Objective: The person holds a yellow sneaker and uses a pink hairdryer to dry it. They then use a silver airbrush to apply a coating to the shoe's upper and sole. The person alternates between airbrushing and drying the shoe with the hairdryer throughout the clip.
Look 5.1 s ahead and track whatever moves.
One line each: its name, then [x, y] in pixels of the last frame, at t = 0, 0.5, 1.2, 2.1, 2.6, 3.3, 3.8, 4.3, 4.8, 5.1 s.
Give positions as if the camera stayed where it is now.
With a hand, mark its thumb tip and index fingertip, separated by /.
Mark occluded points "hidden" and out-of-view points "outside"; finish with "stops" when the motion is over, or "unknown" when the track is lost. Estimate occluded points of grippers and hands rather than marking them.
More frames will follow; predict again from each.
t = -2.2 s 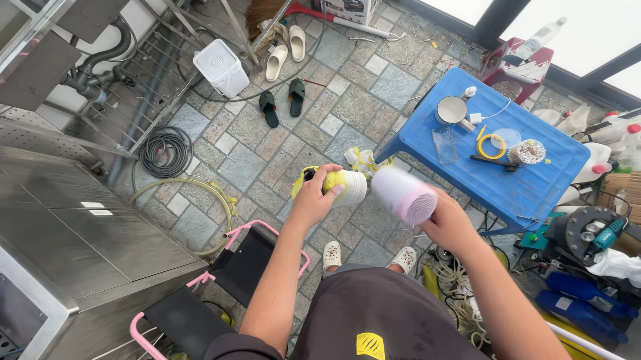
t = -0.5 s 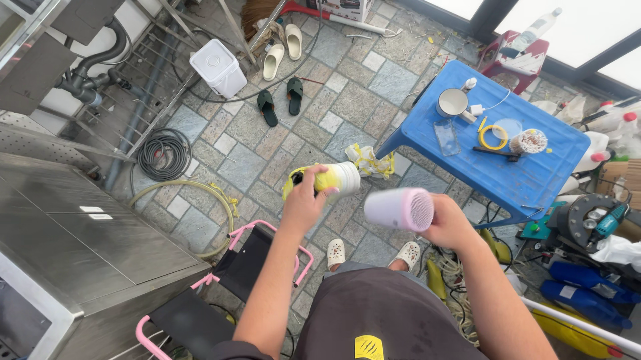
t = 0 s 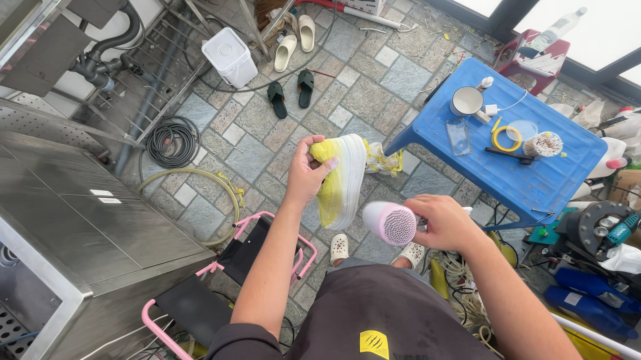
yellow and white sneaker: [340, 180] [337, 183] [336, 173] [334, 170] [329, 164] [403, 180] [485, 201] [550, 211] [557, 203] [536, 180]
pink hairdryer: [391, 222] [386, 190] [388, 204] [385, 204] [388, 238] [449, 242] [513, 270] [581, 290] [588, 266] [508, 241]
left hand: [335, 160]/[323, 139] [335, 153]/[330, 138] [322, 138]/[315, 125] [321, 132]/[315, 119] [305, 127]/[298, 119] [410, 165]/[413, 153] [501, 186]/[510, 175] [572, 193]/[583, 179] [602, 189]/[618, 175] [580, 167]/[595, 153]
right hand: [408, 233]/[400, 211] [400, 214]/[396, 191] [401, 224]/[399, 202] [391, 231]/[393, 210] [404, 250]/[398, 229] [448, 271]/[460, 251] [511, 303]/[534, 288] [572, 320]/[599, 313] [569, 289]/[600, 288] [510, 270]/[522, 260]

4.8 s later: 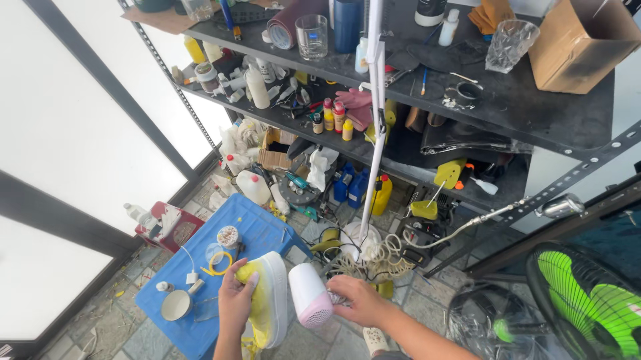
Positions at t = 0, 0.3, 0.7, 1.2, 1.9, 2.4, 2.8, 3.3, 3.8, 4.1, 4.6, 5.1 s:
yellow and white sneaker: [267, 299] [247, 317] [227, 330] [208, 350] [208, 345] [200, 354] [206, 359] outside outside outside [224, 358] [228, 357]
pink hairdryer: [311, 296] [299, 349] [278, 358] outside outside outside outside [262, 359] outside [264, 326] outside [267, 319]
left hand: [255, 273]/[246, 258] [237, 289]/[228, 273] [216, 309]/[204, 291] [179, 330]/[157, 319] [154, 331]/[146, 334] [134, 356]/[136, 359] [166, 343]/[154, 338] [202, 339]/[190, 325] [206, 341]/[195, 325] [210, 342]/[197, 325] [217, 346]/[205, 329] [220, 348]/[207, 342]
right hand: [331, 310]/[327, 287] [324, 350]/[316, 332] outside/[294, 346] outside/[286, 359] outside outside outside [289, 359]/[274, 344] outside/[284, 358] [285, 338]/[277, 322] outside/[291, 359] [285, 335]/[280, 320]

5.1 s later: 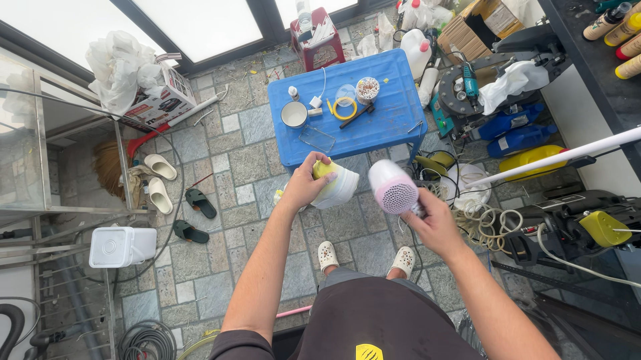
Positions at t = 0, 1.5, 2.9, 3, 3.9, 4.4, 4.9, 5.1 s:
yellow and white sneaker: [335, 186] [339, 187] [336, 178] [334, 184] [323, 185] [306, 174] [311, 166] [306, 167]
pink hairdryer: [393, 187] [432, 163] [387, 190] [406, 169] [396, 181] [354, 244] [353, 223] [359, 209]
left hand: [335, 175]/[326, 162] [304, 220]/[309, 203] [310, 208]/[312, 194] [306, 213]/[308, 197] [321, 200]/[319, 181] [295, 167]/[293, 156] [306, 170]/[294, 164] [301, 171]/[287, 167]
right hand: [400, 211]/[402, 196] [427, 184]/[434, 167] [390, 211]/[390, 195] [408, 191]/[412, 177] [397, 203]/[400, 185] [373, 246]/[368, 228] [372, 227]/[367, 208] [375, 219]/[371, 199]

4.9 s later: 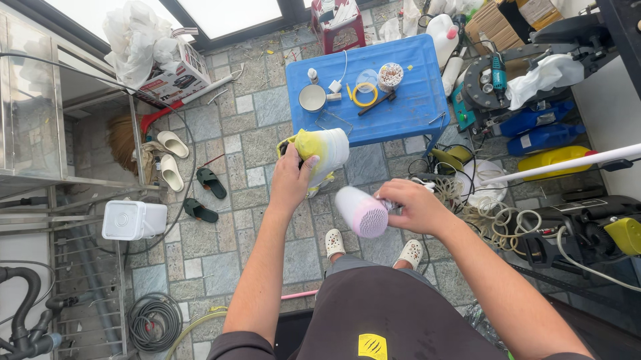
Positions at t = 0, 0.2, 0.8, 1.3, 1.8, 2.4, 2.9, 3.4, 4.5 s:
yellow and white sneaker: [320, 153] [315, 154] [296, 165] [303, 168] [289, 169] [297, 169] [305, 179] [317, 185] [308, 185]
pink hairdryer: [362, 212] [368, 198] [358, 253] [356, 188] [410, 194] [416, 159] [413, 162] [373, 211] [423, 146]
left hand: [316, 156]/[304, 150] [310, 158]/[296, 154] [263, 130]/[272, 141] [264, 134]/[278, 144] [249, 177]/[260, 160] [259, 178]/[271, 160] [283, 180]/[292, 161] [325, 174]/[304, 173] [273, 209]/[278, 199]
right hand: [381, 216]/[377, 197] [385, 208]/[382, 188] [376, 254]/[368, 238] [370, 202]/[369, 181] [403, 212]/[396, 208] [408, 179]/[411, 174] [418, 183]/[414, 180] [388, 231]/[386, 220] [415, 171]/[438, 162]

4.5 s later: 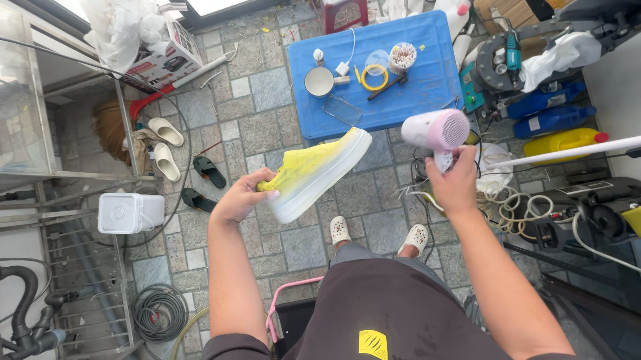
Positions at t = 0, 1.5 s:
yellow and white sneaker: [314, 172] [297, 171]
pink hairdryer: [437, 132] [419, 84]
left hand: [278, 197]/[283, 186] [316, 202]/[302, 195]
right hand: [427, 159]/[451, 150] [398, 104]/[411, 89]

